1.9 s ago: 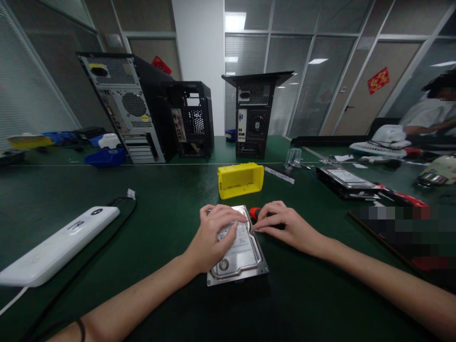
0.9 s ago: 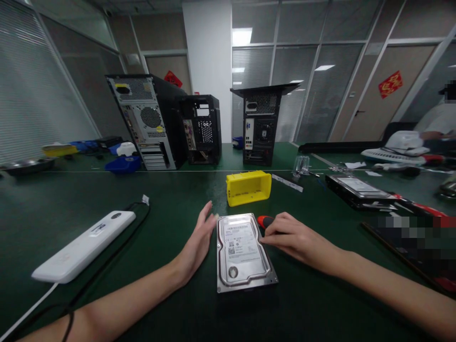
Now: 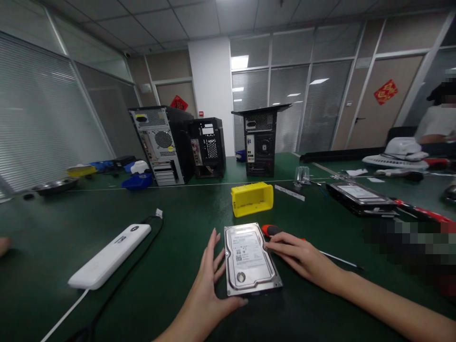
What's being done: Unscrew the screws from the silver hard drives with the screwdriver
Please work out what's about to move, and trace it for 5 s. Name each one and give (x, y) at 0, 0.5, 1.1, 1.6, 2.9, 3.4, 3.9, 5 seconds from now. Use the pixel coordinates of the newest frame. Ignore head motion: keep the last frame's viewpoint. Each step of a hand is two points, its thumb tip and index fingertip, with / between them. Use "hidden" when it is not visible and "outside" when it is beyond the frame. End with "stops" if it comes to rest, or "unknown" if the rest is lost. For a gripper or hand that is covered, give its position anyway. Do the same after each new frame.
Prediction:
left hand: (244, 301)/(213, 231) (242, 296)/(224, 232) (276, 310)/(266, 246) (279, 341)/(283, 257) unknown

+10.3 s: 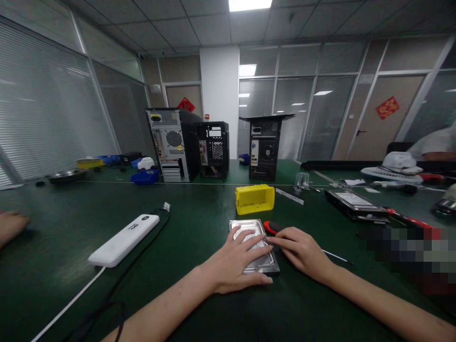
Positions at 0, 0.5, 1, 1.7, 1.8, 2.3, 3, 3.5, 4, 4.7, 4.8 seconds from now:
red and black screwdriver: (274, 228) (280, 232) (282, 178) (267, 187) (267, 187) (267, 188) (267, 187) (268, 188) (269, 188) (272, 188) (273, 189)
right hand: (282, 247)/(267, 239) (284, 242)/(280, 226) (280, 179)/(275, 179) (265, 190)/(260, 184) (265, 190)/(260, 186) (265, 190)/(260, 185) (266, 191)/(260, 186) (266, 191)/(261, 187) (266, 192)/(263, 188) stops

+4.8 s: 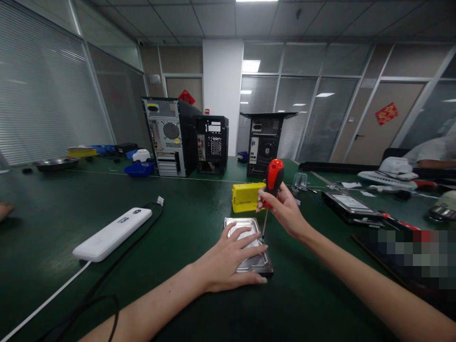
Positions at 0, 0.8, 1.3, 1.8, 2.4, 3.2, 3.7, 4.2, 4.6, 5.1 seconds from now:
right hand: (263, 194)/(264, 187) (265, 193)/(265, 187) (271, 187)/(261, 178) (265, 190)/(263, 182) (271, 186)/(263, 177) (269, 185)/(262, 177) stops

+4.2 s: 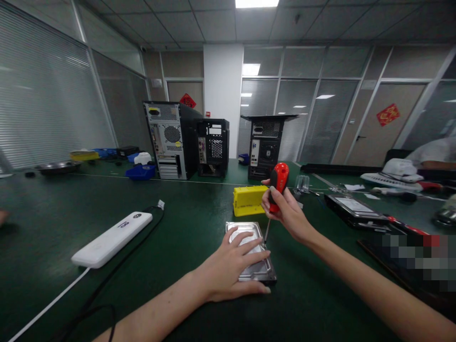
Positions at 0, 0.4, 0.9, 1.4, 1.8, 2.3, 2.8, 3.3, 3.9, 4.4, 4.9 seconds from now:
red and black screwdriver: (278, 191) (278, 191) (277, 193) (280, 190) (278, 192) (278, 193) (291, 181) (281, 231) (272, 228) stops
right hand: (271, 190)/(264, 181) (271, 189)/(264, 182) (269, 192)/(263, 185) (276, 187)/(267, 182) (272, 189)/(265, 183) (273, 189)/(265, 183) (286, 178)/(276, 174) (282, 236)/(282, 227) (270, 247)/(266, 242) stops

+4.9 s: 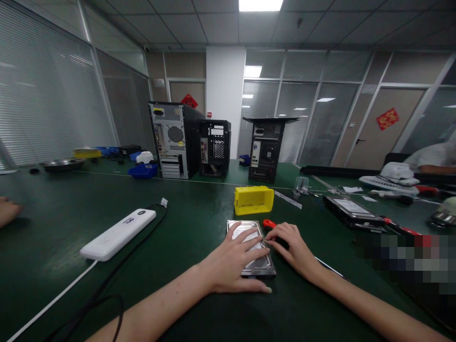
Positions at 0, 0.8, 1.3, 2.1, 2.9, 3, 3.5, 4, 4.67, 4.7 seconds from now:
right hand: (271, 242)/(267, 241) (272, 245)/(266, 243) (273, 248)/(264, 243) (277, 245)/(267, 237) (275, 250)/(263, 243) stops

